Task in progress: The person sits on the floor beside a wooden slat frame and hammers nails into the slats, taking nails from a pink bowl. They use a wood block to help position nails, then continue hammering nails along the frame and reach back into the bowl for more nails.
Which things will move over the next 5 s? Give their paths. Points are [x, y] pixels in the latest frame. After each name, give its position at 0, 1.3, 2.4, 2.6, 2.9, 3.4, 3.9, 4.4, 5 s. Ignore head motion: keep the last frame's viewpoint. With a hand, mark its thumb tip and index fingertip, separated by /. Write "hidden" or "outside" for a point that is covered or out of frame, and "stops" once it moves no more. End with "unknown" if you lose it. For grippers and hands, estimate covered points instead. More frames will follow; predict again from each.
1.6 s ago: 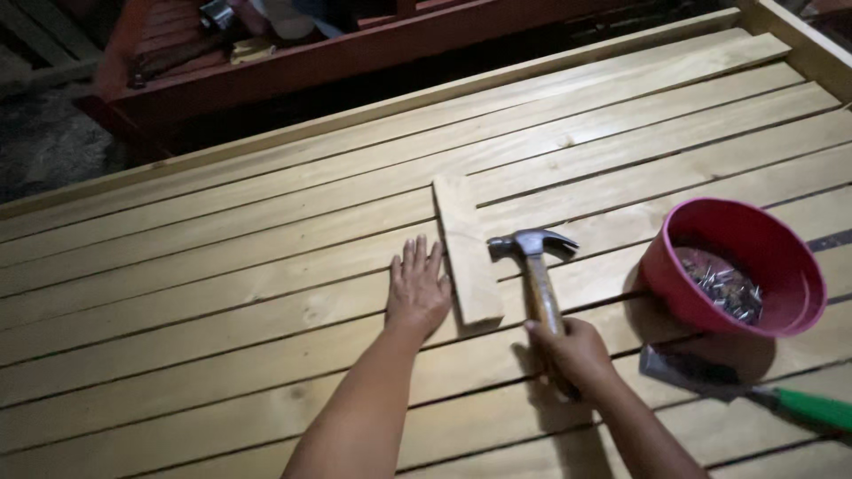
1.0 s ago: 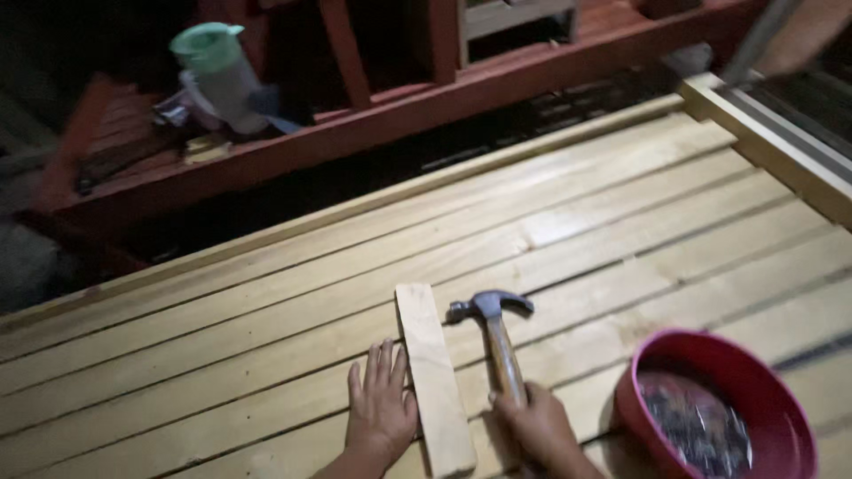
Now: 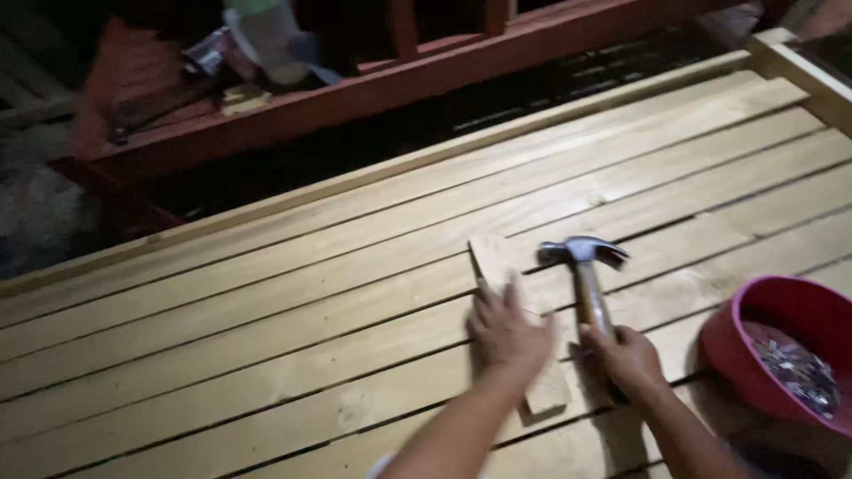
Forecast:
claw hammer with wooden handle: [591, 298] [598, 295] [612, 292] [619, 304] [627, 331] [628, 350] [632, 354] [619, 355] [618, 351]
pale wood block: [516, 323] [468, 232] stops
small metal nail: hidden hidden hidden hidden [535, 321] [551, 321] stops
left hand: [550, 317]/[504, 275] [770, 392]/[766, 361] [544, 283]/[548, 283] [532, 310]/[533, 312] [540, 321]/[539, 320] [551, 321]/[553, 320] [553, 328]/[554, 329] stops
right hand: [585, 326]/[599, 339] [577, 315]/[576, 330] [606, 310]/[596, 330] [616, 321]/[606, 341] [628, 352]/[618, 373] [629, 387]/[615, 403] [630, 404]/[624, 412] [623, 421]/[639, 402] [620, 413]/[640, 395]

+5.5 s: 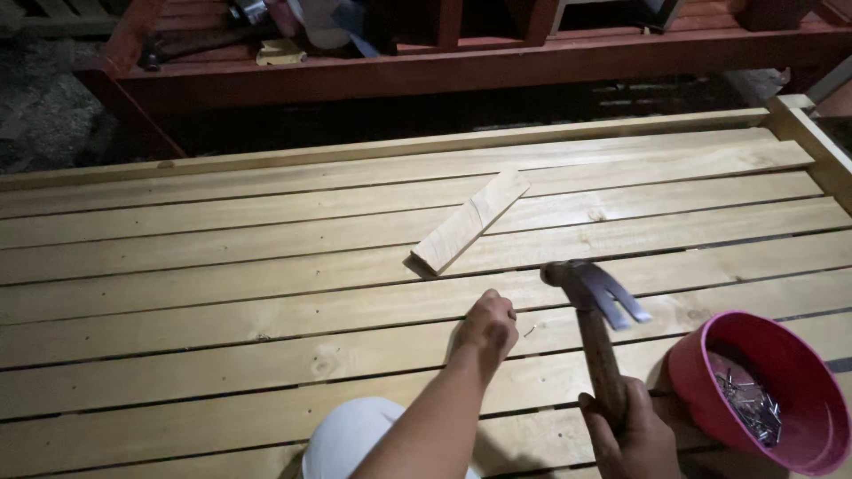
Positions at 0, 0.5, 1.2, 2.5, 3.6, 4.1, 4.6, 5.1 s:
claw hammer with wooden handle: [598, 346] [582, 348] [567, 360] [568, 334] [581, 312] [579, 310] [579, 308] [580, 323]
pink bowl of nails: [760, 392] [760, 392] [760, 392] [760, 392] [760, 392] [760, 392] [738, 371] [676, 260]
left hand: [504, 323]/[514, 322] [509, 322]/[514, 321] [502, 324]/[509, 324] [705, 407]/[696, 388] [709, 402]/[694, 392] [708, 359]/[690, 355] [672, 331]/[666, 328] [611, 248]/[604, 247]
right hand: [589, 411]/[609, 395] [575, 409]/[597, 401] [563, 411]/[578, 400] [551, 360]/[545, 374] [571, 333]/[571, 340] [572, 332]/[574, 342] [574, 330]/[573, 343] [573, 333]/[570, 352]

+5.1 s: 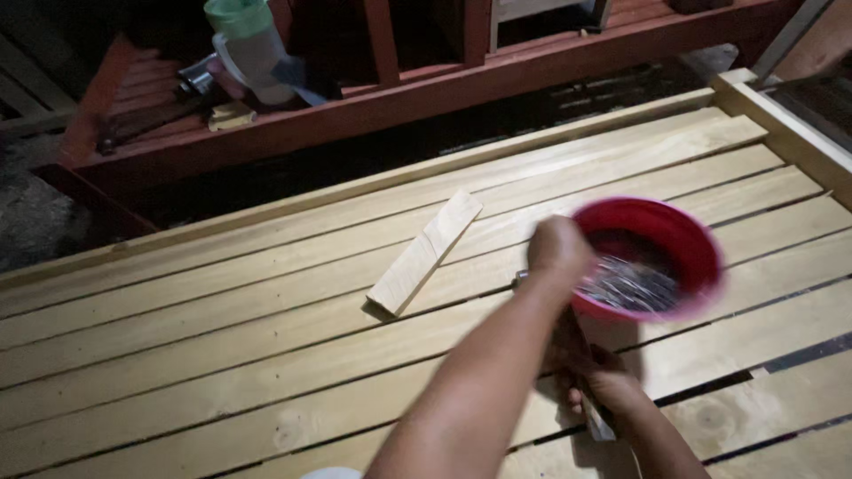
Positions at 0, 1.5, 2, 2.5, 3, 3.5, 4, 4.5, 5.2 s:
claw hammer with wooden handle: [570, 335] [581, 324] [587, 323] [587, 321] [589, 323] [589, 326] [585, 334] [562, 353] [551, 347]
pink bowl of nails: [642, 261] [364, 244] stops
small metal nail: hidden hidden hidden [488, 330] [489, 308] [494, 314] [495, 311] [500, 320] hidden
left hand: [585, 254]/[578, 253] [448, 279]/[444, 270] [484, 330]/[482, 327] [479, 332]/[484, 330] [476, 317]/[487, 312] [493, 313]/[495, 310] [498, 315]/[498, 315] [501, 320]/[502, 317] [498, 323]/[499, 322]
right hand: [564, 347]/[566, 367] [575, 352]/[578, 360] [580, 350]/[581, 359] [582, 350]/[583, 361] [582, 351]/[584, 361] [582, 353]/[584, 365] [576, 379]/[596, 372] [566, 409]/[594, 382] [558, 405]/[575, 381]

